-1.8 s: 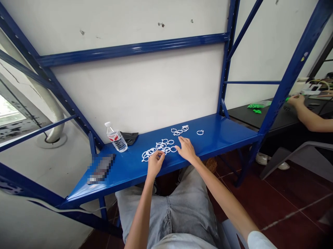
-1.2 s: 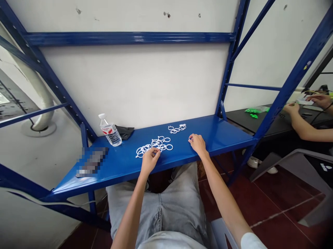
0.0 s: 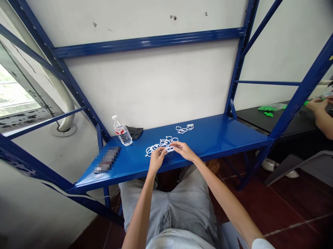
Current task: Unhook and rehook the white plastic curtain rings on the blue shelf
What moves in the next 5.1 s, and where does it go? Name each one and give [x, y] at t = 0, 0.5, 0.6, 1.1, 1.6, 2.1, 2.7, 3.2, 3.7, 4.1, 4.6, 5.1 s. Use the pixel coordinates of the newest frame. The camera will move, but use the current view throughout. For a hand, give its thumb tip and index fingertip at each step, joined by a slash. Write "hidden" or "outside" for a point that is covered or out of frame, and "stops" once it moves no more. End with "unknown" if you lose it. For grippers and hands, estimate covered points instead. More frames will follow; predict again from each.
white plastic curtain ring: [181, 131] [181, 131] [181, 131] [181, 131] [181, 131] [181, 131] [180, 133] [174, 141] [169, 148] stops
right hand: [172, 148]/[169, 146] [171, 151]/[168, 145] [172, 151]/[169, 144] [172, 153]/[170, 147] [170, 154]/[170, 147] [171, 149]/[170, 144] [182, 135]/[182, 135] [174, 140]/[173, 142] [170, 148]/[167, 144] [170, 149]/[170, 151] stops

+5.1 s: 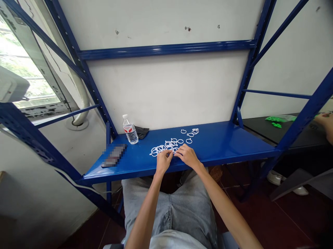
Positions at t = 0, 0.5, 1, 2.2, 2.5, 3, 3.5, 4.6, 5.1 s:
white plastic curtain ring: [190, 135] [190, 135] [187, 138] [177, 149] [177, 152] [178, 150] hidden hidden hidden
white plastic curtain ring: [184, 131] [184, 131] [184, 131] [184, 131] [184, 131] [184, 131] [183, 132] [176, 151] [177, 151]
left hand: [173, 152]/[174, 152] [168, 149]/[169, 151] [168, 150]/[168, 148] [176, 154]/[177, 150] [176, 153]/[177, 154] [173, 152]/[174, 151] stops
right hand: [174, 153]/[174, 154] [183, 145]/[182, 144] [189, 138]/[188, 139] [181, 150]/[178, 149] [178, 154]/[175, 152] [178, 152]/[175, 147] [183, 134]/[182, 131] [178, 153]/[175, 149] [178, 154]/[176, 150]

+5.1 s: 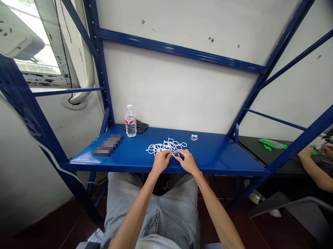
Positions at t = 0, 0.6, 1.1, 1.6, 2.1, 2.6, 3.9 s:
white plastic curtain ring: [194, 138] [194, 138] [193, 141] [174, 151] [173, 152] [173, 152] hidden
right hand: [176, 156]/[174, 152] [181, 141]/[180, 141] [191, 143]/[191, 142] [177, 155]/[174, 156] [175, 157]/[172, 159] [172, 156]/[171, 150] [192, 143]/[193, 140]

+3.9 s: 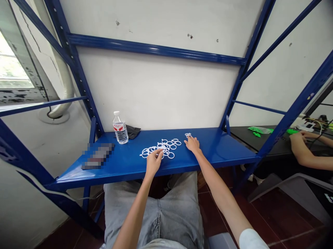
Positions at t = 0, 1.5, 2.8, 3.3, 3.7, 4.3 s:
white plastic curtain ring: [188, 138] [168, 155] hidden hidden hidden hidden
white plastic curtain ring: [188, 135] [188, 135] [166, 151] [166, 153] [168, 152] [169, 154]
left hand: [163, 151]/[164, 150] [167, 154]/[167, 156] [164, 151]/[165, 148] [164, 151]/[165, 150] [165, 153]/[164, 154] [163, 154]/[164, 154]
right hand: [185, 140]/[186, 137] [171, 157]/[168, 154] [168, 154]/[168, 156] [168, 155]/[166, 156] [167, 157]/[166, 147] [166, 157]/[168, 152]

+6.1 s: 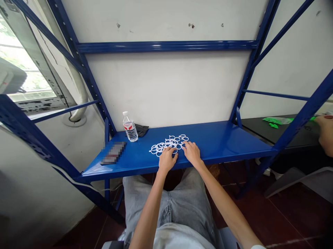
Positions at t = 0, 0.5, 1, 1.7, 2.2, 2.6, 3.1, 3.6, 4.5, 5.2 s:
white plastic curtain ring: [184, 146] [187, 147] [189, 151] [188, 151] [184, 153] [180, 153] [188, 149] [190, 146] [186, 149] [185, 149]
left hand: [176, 153]/[177, 149] [172, 152]/[175, 150] [173, 152]/[176, 150] [173, 152]/[175, 150] [173, 152]/[175, 147] [176, 153]/[176, 149] [171, 151]/[172, 148] [172, 151]/[175, 150] [183, 147]/[181, 155] [179, 148]/[183, 147]
right hand: [184, 146]/[182, 143] [186, 145]/[185, 144] [187, 142]/[183, 138] [189, 149]/[183, 145] [181, 151]/[179, 151] [178, 150]/[174, 150] [188, 147]/[186, 149] [185, 144]/[188, 146] [184, 146]/[182, 150] [185, 148]/[185, 152]

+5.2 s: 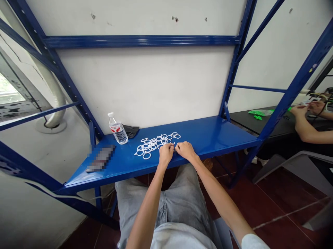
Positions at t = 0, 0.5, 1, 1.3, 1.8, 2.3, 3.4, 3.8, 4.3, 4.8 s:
white plastic curtain ring: [175, 147] [190, 139] [203, 139] stops
white plastic curtain ring: hidden hidden [170, 144] [172, 148] [174, 148] [191, 139] stops
left hand: [171, 146]/[175, 145] [169, 147]/[167, 142] [172, 144]/[172, 145] [173, 145]/[173, 142] [173, 145]/[173, 143] [171, 148]/[172, 142] [176, 145]/[175, 153] stops
right hand: [177, 146]/[178, 150] [190, 138]/[191, 142] [177, 146]/[173, 142] [173, 148]/[171, 148] [175, 146]/[174, 147] [193, 138]/[192, 135] [176, 147]/[172, 148] [176, 146]/[175, 151] [173, 144]/[174, 150] [175, 143]/[172, 146]

